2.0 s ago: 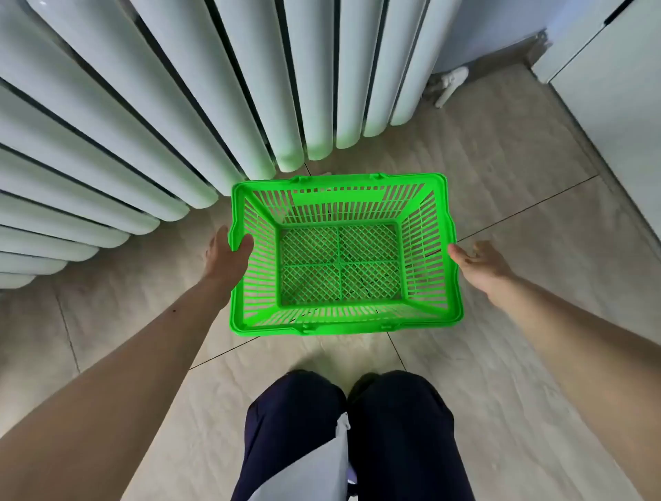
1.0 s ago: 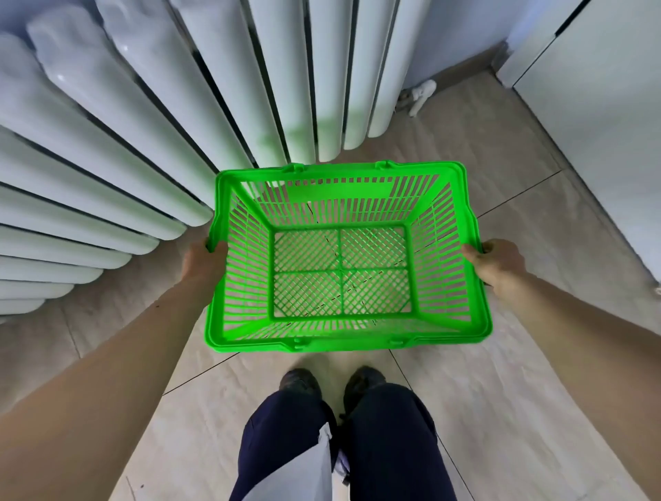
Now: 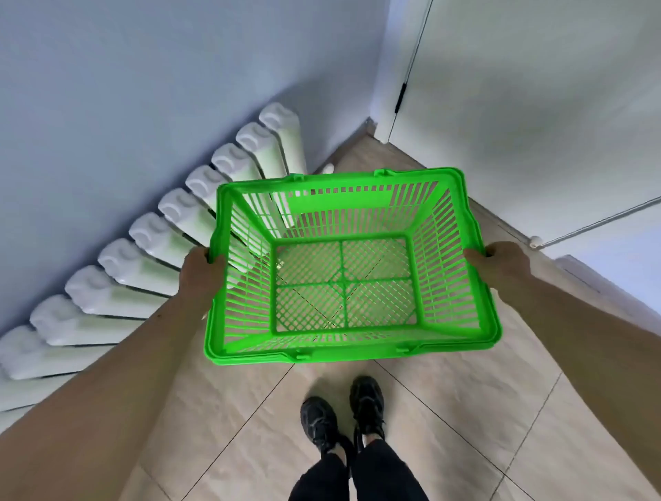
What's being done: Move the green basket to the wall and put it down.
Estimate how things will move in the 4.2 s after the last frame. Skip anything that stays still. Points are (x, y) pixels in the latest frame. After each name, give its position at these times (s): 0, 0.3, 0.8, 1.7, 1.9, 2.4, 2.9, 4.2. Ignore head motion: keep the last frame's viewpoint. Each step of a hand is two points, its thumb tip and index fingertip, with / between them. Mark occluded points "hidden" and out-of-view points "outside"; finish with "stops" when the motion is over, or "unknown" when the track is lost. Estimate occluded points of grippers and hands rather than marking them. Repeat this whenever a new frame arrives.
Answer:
green plastic shopping basket: (347, 271) (376, 273) (454, 294) outside outside outside outside outside
left hand: (221, 258)/(222, 266) (249, 242)/(248, 255) (343, 230)/(338, 238) (587, 235)/(573, 236) (631, 227)/(615, 228) outside outside outside
right hand: (466, 249)/(481, 268) (506, 271)/(520, 295) (611, 327)/(626, 359) outside outside outside outside outside

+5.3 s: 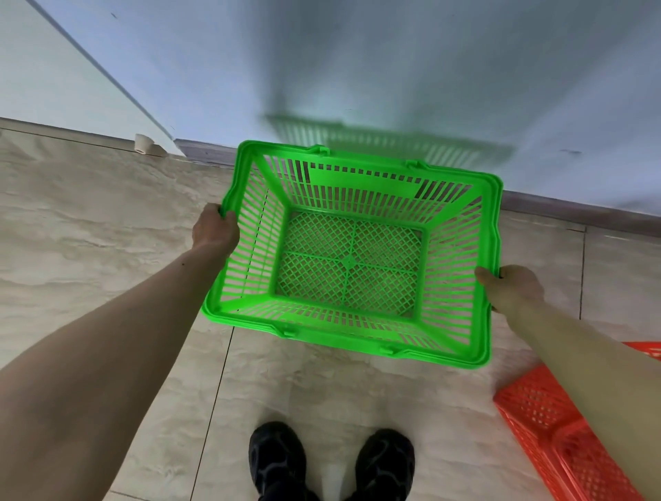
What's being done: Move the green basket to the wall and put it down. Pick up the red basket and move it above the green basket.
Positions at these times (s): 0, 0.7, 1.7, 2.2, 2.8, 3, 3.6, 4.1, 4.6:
green plastic shopping basket: (354, 256) (353, 240) stops
red plastic shopping basket: (584, 434) (584, 434) (584, 434) (584, 434) (582, 439) (573, 431) (580, 428) (658, 420) outside
left hand: (229, 213)/(222, 213) (301, 188)/(277, 188) outside outside outside/(636, 369) (654, 393)/(616, 366) (655, 377)/(622, 363) outside outside
right hand: (474, 266)/(482, 288) (586, 282)/(590, 289) outside outside outside outside outside outside outside

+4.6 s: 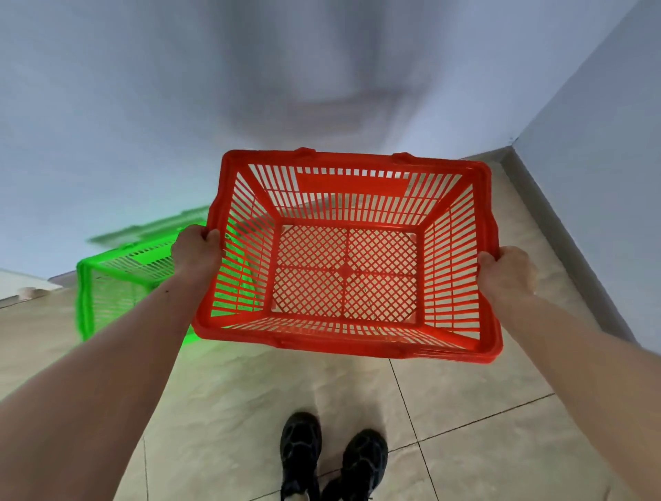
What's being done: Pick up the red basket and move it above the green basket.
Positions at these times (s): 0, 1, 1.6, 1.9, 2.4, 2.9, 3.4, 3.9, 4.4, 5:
red plastic shopping basket: (350, 259) (169, 295) (133, 285) (143, 270) (153, 275) (177, 287) (190, 290) (190, 290) (188, 292) (198, 290)
left hand: (213, 229)/(211, 235) outside outside outside outside (43, 305)/(48, 307) (73, 310)/(77, 313) (78, 302)/(77, 310) (75, 266)/(64, 267) (85, 244)/(94, 252)
right hand: (481, 244)/(486, 253) (241, 246)/(259, 248) (184, 230)/(204, 235) (188, 214)/(207, 220) (199, 228)/(215, 235) (221, 246)/(232, 252) (228, 258)/(242, 258) (220, 261)/(242, 253) (164, 233)/(179, 225) (135, 227)/(163, 235)

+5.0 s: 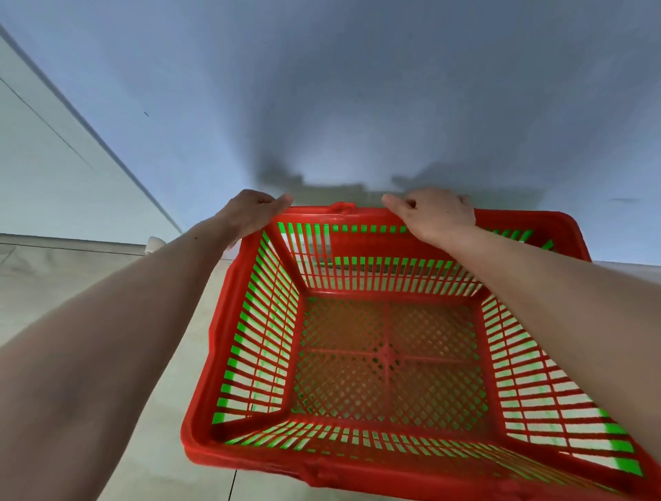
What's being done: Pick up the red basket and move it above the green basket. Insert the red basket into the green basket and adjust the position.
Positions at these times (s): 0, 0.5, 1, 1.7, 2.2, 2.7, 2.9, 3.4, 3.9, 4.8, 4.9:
red plastic shopping basket: (398, 344) (393, 338) (399, 347) (411, 344) (410, 347) (409, 345) (408, 342) (402, 341) (413, 366) (400, 362) (401, 368)
left hand: (292, 194)/(288, 216) (296, 201)/(294, 220) (335, 193)/(334, 193) (428, 215)/(414, 227) (436, 209)/(423, 198) (657, 350)/(591, 297) outside/(598, 310) outside/(598, 312) outside/(545, 449) outside/(521, 474) outside/(493, 467)
right hand: (386, 192)/(413, 224) (383, 201)/(411, 228) (435, 204)/(453, 231) (529, 219)/(521, 220) (547, 219)/(536, 220) (584, 248)/(569, 254) (589, 247)/(570, 250) (598, 249)/(568, 255) (617, 367)/(601, 348) (584, 398)/(642, 354) (570, 404)/(622, 344)

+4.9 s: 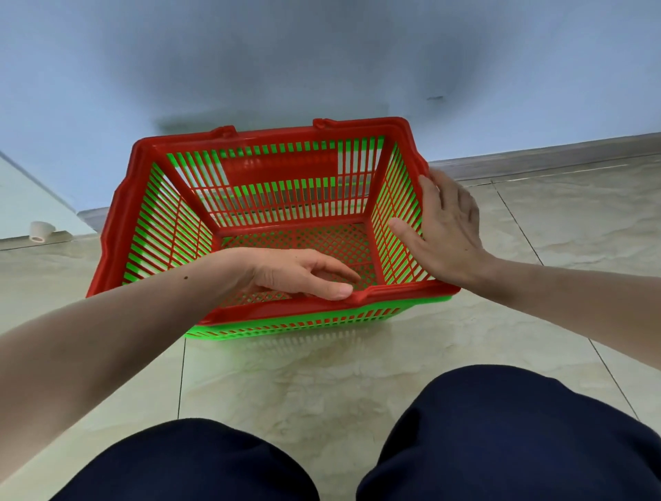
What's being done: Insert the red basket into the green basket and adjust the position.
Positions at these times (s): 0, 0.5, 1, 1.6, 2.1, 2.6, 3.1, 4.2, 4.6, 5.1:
green plastic shopping basket: (281, 246) (281, 246) (281, 246) (281, 246) (281, 246) (281, 246) (281, 246) (289, 237) (308, 211) (414, 79)
red plastic shopping basket: (279, 227) (283, 225) (280, 227) (278, 225) (271, 232) (283, 234) (297, 234) (288, 230) (308, 200) (425, 33)
left hand: (352, 293)/(360, 283) (219, 312)/(247, 293) (215, 311)/(241, 286) (136, 207)/(131, 170) (126, 216)/(115, 176) (133, 204)/(129, 183) (168, 186)/(137, 185) (153, 207)/(130, 207) (150, 174)/(130, 177) outside
right hand: (393, 217)/(421, 174) (267, 295)/(270, 268) (270, 308)/(256, 279) (125, 307)/(190, 301) (137, 320)/(169, 314) (152, 308)/(180, 310) (275, 213)/(291, 211) (393, 177)/(412, 166) (438, 153)/(455, 147) outside

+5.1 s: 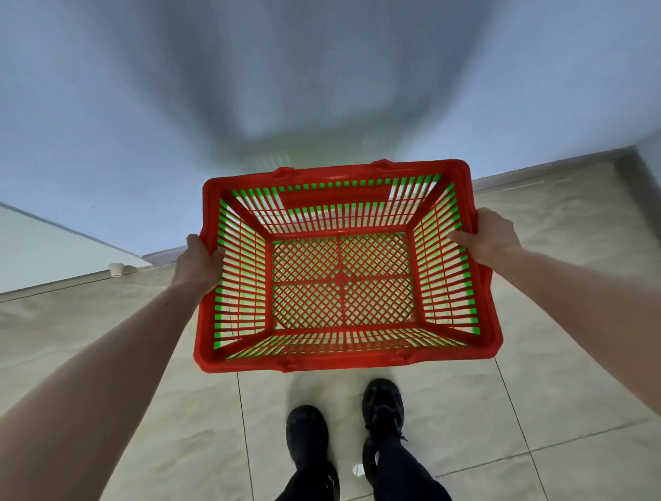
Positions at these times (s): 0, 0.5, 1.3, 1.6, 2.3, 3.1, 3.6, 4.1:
green plastic shopping basket: (344, 271) (437, 266) (646, 223) outside outside (652, 192) (619, 195) (610, 190)
red plastic shopping basket: (344, 269) (436, 264) (646, 222) outside outside (650, 191) (616, 195) (606, 190)
left hand: (225, 246)/(209, 244) (303, 212)/(282, 209) (516, 168)/(485, 165) (573, 154)/(541, 152) (605, 151)/(581, 151) (574, 194)/(554, 185) (549, 202)/(532, 192) (543, 195)/(523, 186)
right hand: (447, 229)/(461, 220) (568, 243)/(577, 239) outside outside outside outside outside outside

